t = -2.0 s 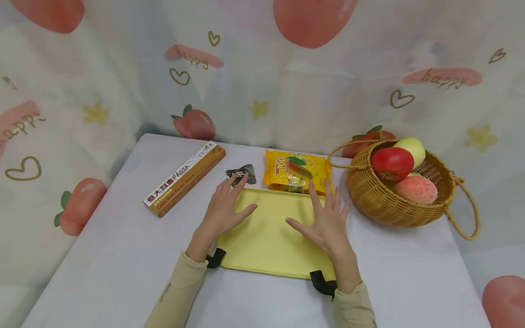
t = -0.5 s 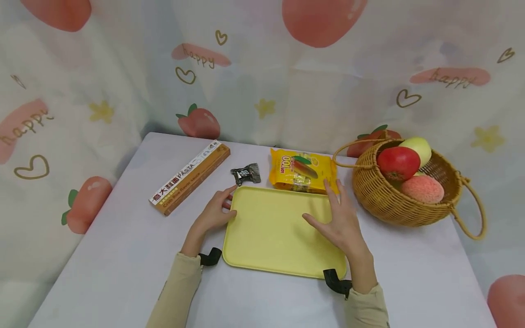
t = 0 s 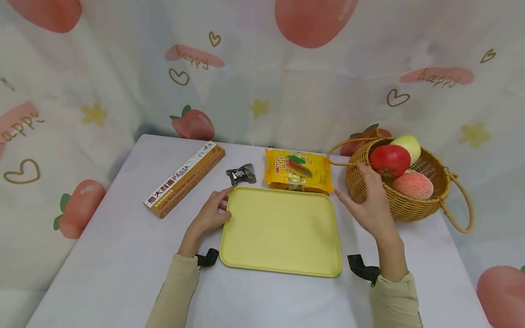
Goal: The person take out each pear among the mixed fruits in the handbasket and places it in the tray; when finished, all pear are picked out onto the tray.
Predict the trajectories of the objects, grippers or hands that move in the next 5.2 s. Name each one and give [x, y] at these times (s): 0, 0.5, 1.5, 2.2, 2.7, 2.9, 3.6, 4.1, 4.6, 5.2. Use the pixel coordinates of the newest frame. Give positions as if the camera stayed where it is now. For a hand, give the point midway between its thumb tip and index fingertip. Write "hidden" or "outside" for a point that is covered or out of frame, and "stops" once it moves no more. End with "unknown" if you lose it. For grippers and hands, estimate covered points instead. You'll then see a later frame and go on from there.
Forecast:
pale yellow-green pear: [405, 149] [405, 149] [408, 151] [408, 150] [418, 130] [414, 127] [354, 148] [292, 179] [255, 196] [247, 199]
right hand: [355, 178] [402, 147] [415, 144] [416, 145] [433, 120] [427, 120] [365, 142] [301, 174] [265, 190] [256, 193]

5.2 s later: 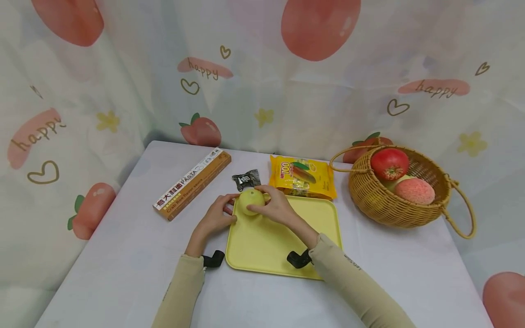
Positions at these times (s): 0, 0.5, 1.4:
right hand: [261, 197] [268, 194] [337, 159]

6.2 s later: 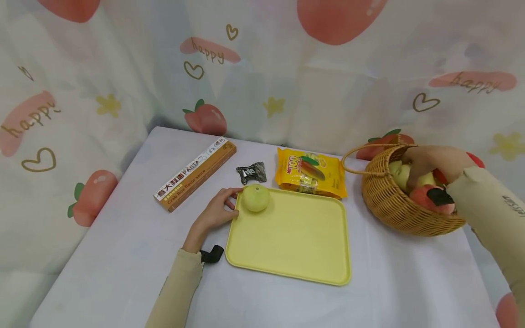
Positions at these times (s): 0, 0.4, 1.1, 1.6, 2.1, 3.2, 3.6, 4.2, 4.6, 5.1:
pale yellow-green pear: [423, 179] [410, 172] [416, 173] [413, 172] [414, 167] [333, 173] [311, 182] [291, 195] [285, 198] [284, 199]
right hand: [412, 175] [412, 169] [424, 168] [421, 169] [422, 164] [341, 173] [319, 182] [298, 194] [293, 198] [292, 199]

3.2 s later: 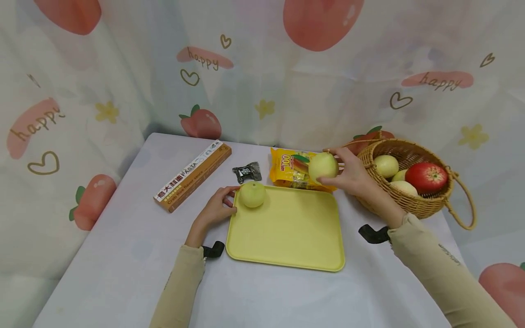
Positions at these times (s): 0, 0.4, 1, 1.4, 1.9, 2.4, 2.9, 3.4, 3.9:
pale yellow-green pear: [323, 168] [304, 177] [285, 190] [280, 193] stops
right hand: [330, 166] [311, 176] [292, 188] [288, 192] [286, 193] [291, 188] [304, 180] [321, 171] [341, 160]

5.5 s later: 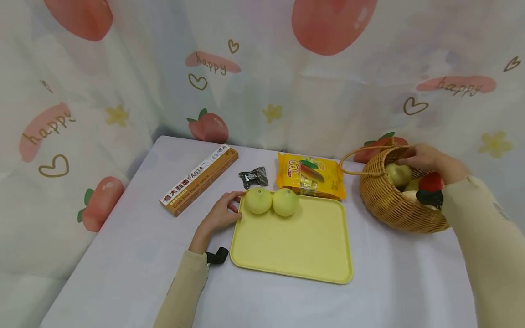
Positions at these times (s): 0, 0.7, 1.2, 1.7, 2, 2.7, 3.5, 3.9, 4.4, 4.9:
pale yellow-green pear: [399, 174] hidden hidden hidden [400, 169] [401, 167] [403, 167] [408, 168] [405, 165] [407, 161]

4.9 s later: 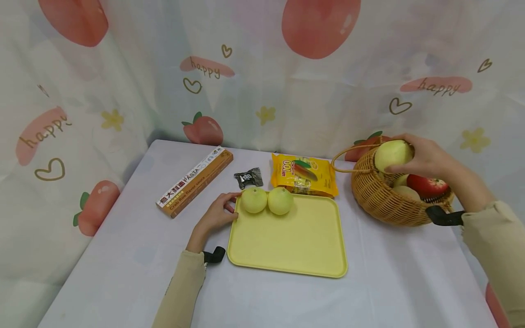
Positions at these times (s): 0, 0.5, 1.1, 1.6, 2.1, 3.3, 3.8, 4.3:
pale yellow-green pear: [393, 157] [383, 158] [351, 171] [324, 187] [308, 203] [305, 207] stops
right hand: [395, 155] [384, 159] [355, 171] [329, 187] [313, 201] [324, 190] [355, 165] [389, 148]

